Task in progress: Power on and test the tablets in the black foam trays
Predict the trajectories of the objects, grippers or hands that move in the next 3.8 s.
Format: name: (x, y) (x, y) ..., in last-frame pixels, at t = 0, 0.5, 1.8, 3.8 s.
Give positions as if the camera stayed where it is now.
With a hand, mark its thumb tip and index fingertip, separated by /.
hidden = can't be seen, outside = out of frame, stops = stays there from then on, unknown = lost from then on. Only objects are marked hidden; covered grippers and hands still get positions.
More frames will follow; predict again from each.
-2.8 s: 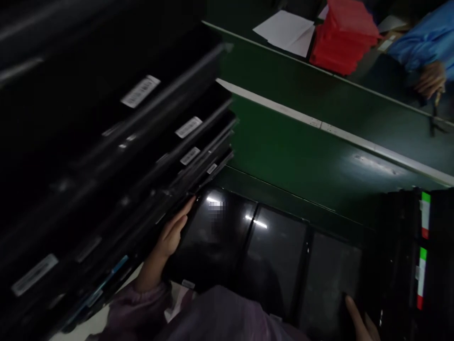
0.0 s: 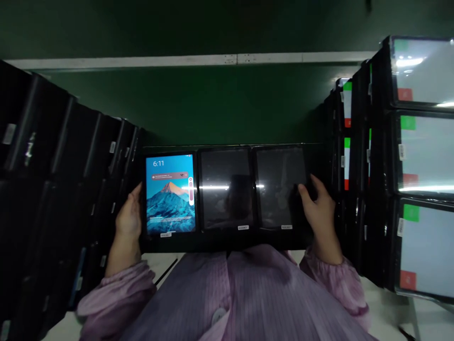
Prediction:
left hand: (132, 187)/(142, 185) (139, 184)/(141, 183) (150, 202)/(144, 188) unknown
right hand: (299, 183)/(305, 175) (297, 164)/(302, 154) (292, 165)/(300, 155) (289, 176)/(292, 167)

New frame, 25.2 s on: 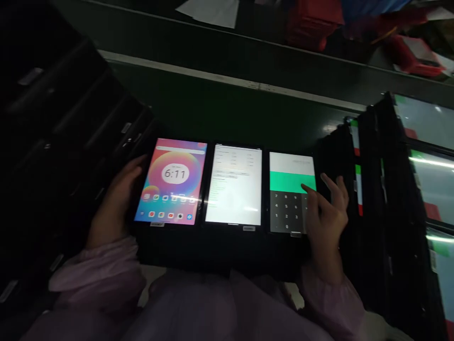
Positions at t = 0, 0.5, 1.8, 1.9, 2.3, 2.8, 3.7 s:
right hand: (302, 193)/(291, 188) (233, 227)/(225, 226) (232, 207)/(227, 195) (230, 205)/(226, 193) (244, 201)/(238, 193) (249, 201)/(243, 194) (241, 203)/(237, 194)

